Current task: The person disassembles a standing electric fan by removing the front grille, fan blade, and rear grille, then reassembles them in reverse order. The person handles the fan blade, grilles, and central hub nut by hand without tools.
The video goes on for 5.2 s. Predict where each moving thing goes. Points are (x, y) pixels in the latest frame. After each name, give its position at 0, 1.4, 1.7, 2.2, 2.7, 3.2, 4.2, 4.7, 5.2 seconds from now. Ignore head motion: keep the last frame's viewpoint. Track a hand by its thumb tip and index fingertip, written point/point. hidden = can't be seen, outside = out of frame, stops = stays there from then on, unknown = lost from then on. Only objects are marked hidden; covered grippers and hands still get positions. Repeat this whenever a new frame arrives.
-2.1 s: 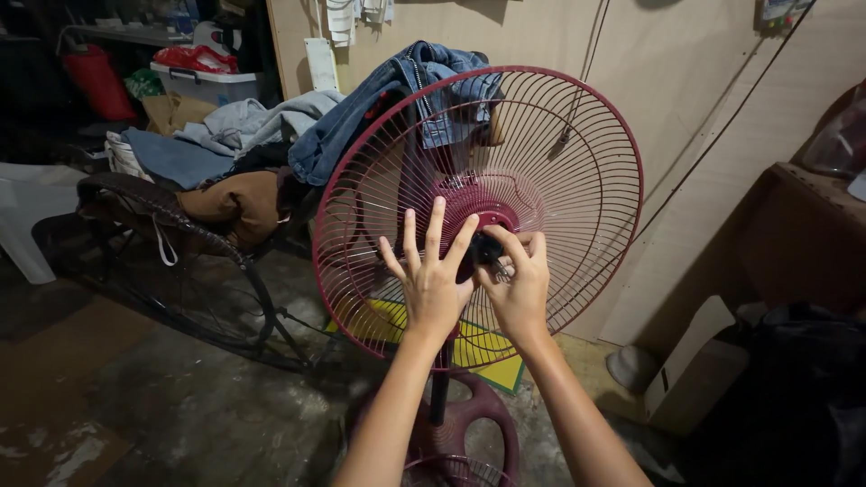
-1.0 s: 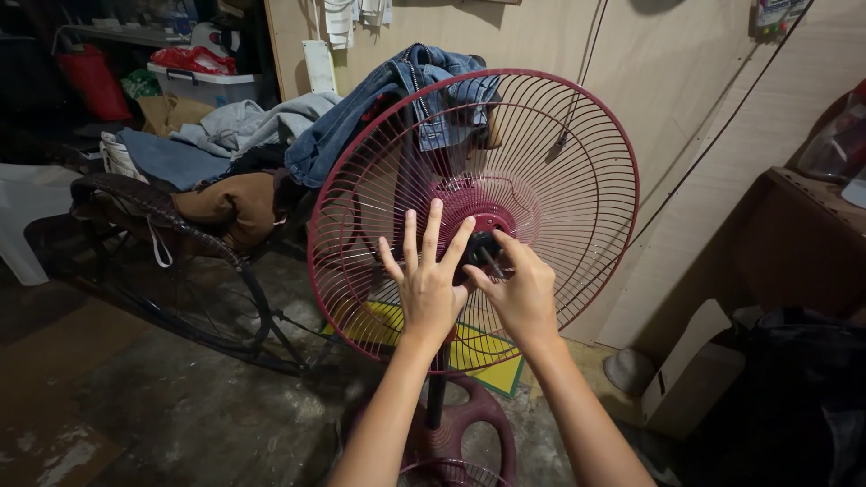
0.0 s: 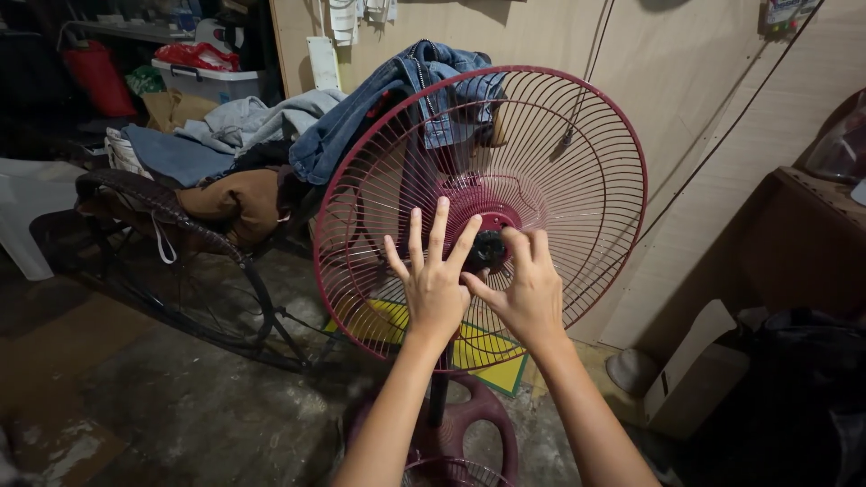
left hand: (459, 270)/(479, 220) (464, 266)/(481, 219) (471, 275)/(482, 221) (474, 278)/(480, 221) (466, 276)/(480, 222) (481, 272)/(482, 220) (465, 276)/(482, 221) (476, 276)/(479, 221) (469, 277)/(483, 224)
right hand: (469, 274)/(503, 236) (474, 272)/(506, 263) (478, 275)/(493, 229) (477, 271)/(505, 230) (476, 274)/(500, 231) (482, 273)/(514, 236) (479, 266)/(505, 234) (472, 270)/(502, 229) (477, 263)/(497, 234)

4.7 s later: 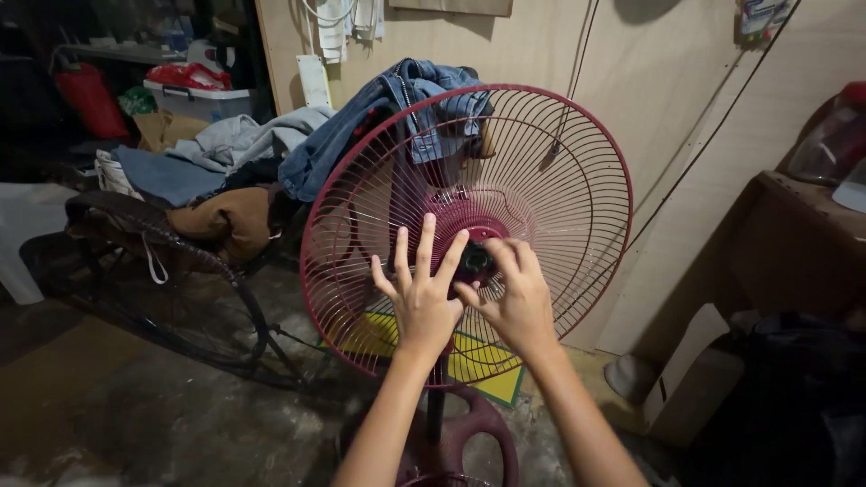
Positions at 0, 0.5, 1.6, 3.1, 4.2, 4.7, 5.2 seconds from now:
black grille lock nut: (474, 260) (480, 266) hidden hidden (492, 262) stops
red three-blade fan propeller: hidden hidden outside (527, 402) (503, 373) (495, 349) (485, 344)
left hand: (467, 289)/(467, 235) (460, 291)/(472, 238) (449, 338)/(445, 305) outside/(481, 454) (467, 451)/(449, 403) (455, 425)/(435, 394) (441, 398)/(421, 352)
right hand: (462, 284)/(490, 243) (466, 277)/(486, 248) outside (498, 446)/(556, 386) outside/(510, 452) (470, 370)/(517, 310) (460, 354)/(510, 310)

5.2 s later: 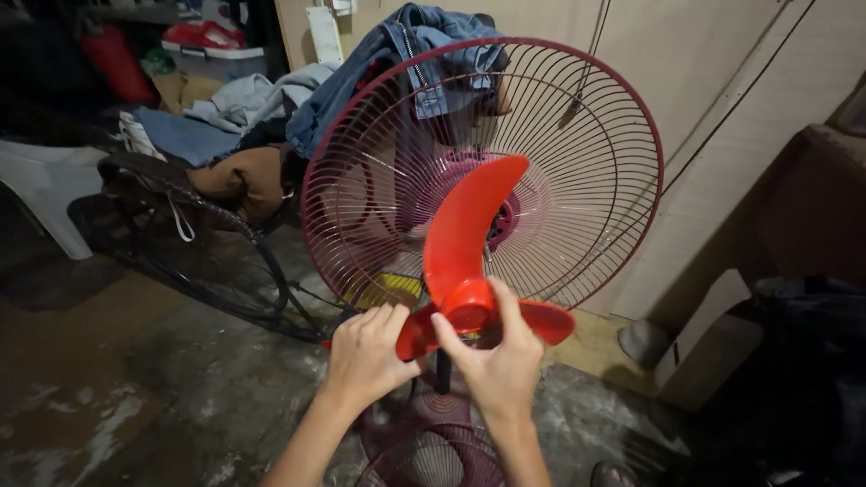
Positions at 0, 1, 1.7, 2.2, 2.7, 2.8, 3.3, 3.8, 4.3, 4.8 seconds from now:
red three-blade fan propeller: (468, 306) (445, 301) (490, 296) (508, 315) (499, 270) (497, 266) (503, 270) (495, 264) (493, 249) (491, 256)
left hand: (424, 355)/(404, 312) (415, 344)/(396, 318) (508, 350)/(496, 325) (513, 360)/(501, 329) (368, 303)/(359, 284) (349, 291)/(316, 281) (378, 301)/(374, 265) (381, 304)/(382, 264) (375, 316)/(381, 270) (378, 314)/(377, 273)
right hand: (436, 315)/(487, 274) (483, 276)/(497, 259) (442, 325)/(511, 302) (471, 324)/(515, 312) (465, 271)/(514, 254) (463, 266)/(513, 247) (470, 270)/(522, 253) (464, 269)/(515, 248) (456, 255)/(509, 231) (444, 258)/(502, 226)

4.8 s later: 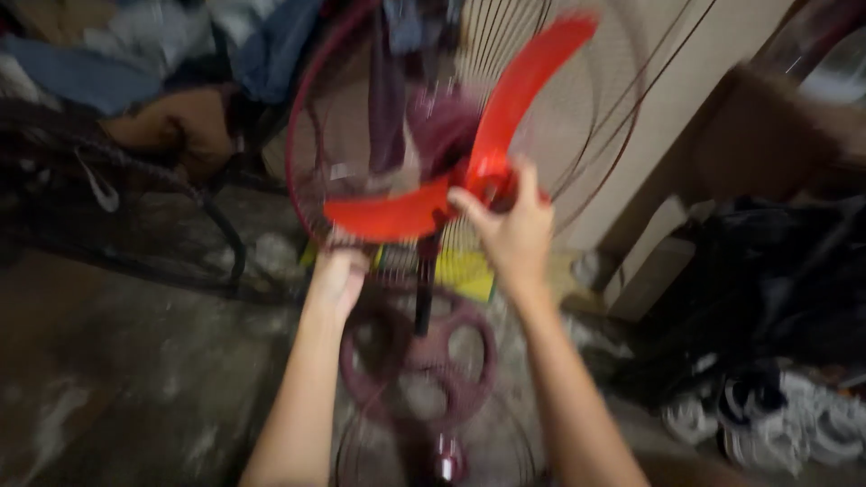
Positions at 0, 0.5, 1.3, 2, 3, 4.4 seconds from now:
black blade cap knob: hidden outside (497, 200) (462, 232) (505, 180) (495, 181)
left hand: (362, 255)/(356, 214) (343, 270)/(330, 242) (449, 274)/(432, 277) (439, 235)/(467, 215) (444, 231)/(415, 166) (426, 222)/(407, 166)
right hand: (445, 184)/(504, 147) outside (484, 219)/(504, 185) (466, 253)/(486, 219) (504, 192)/(520, 185) (486, 187)/(511, 174)

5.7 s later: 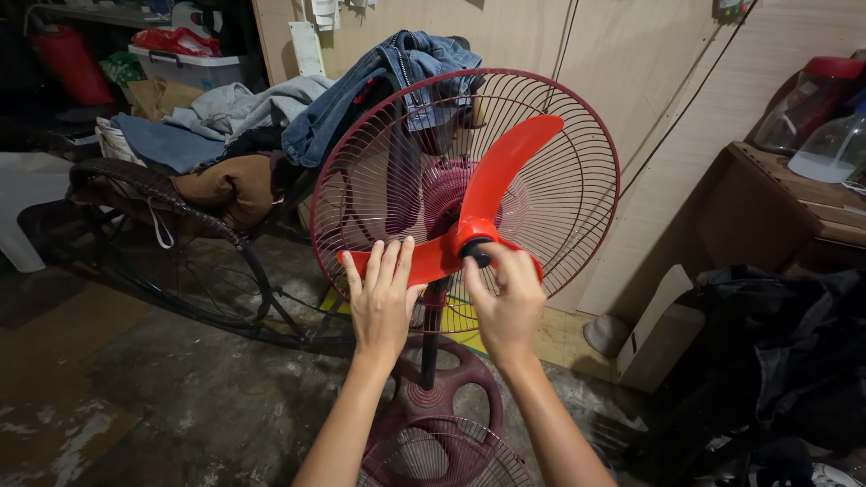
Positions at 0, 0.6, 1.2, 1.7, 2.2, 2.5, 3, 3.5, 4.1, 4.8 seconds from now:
right hand: (470, 263)/(485, 251) (470, 267)/(489, 248) (479, 254)/(497, 245) (467, 261)/(488, 251) (465, 271)/(476, 245) (485, 246)/(489, 259) (468, 272)/(475, 248) (463, 260)/(486, 256) (476, 282)/(461, 259) (464, 272)/(473, 250)

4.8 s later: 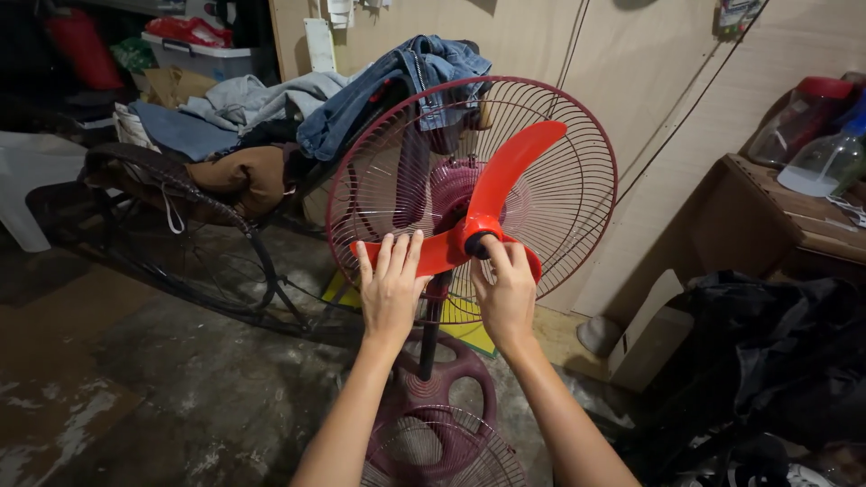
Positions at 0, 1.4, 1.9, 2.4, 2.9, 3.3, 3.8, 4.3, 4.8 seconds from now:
maroon front wire grille: (440, 457) (440, 457) (440, 457) (440, 457) (440, 457) (440, 457) outside outside (472, 472)
left hand: (428, 280)/(416, 231) (433, 280)/(418, 234) (433, 281)/(418, 234) (431, 281)/(418, 235) (432, 277)/(421, 230) (438, 290)/(423, 231) (352, 471)/(329, 453) outside (329, 402)/(338, 376)
right hand: (473, 262)/(483, 241) (476, 256)/(503, 242) (473, 259)/(487, 243) (475, 245)/(498, 249) (470, 253)/(488, 243) (486, 257)/(508, 248) outside outside (626, 399)/(608, 403)

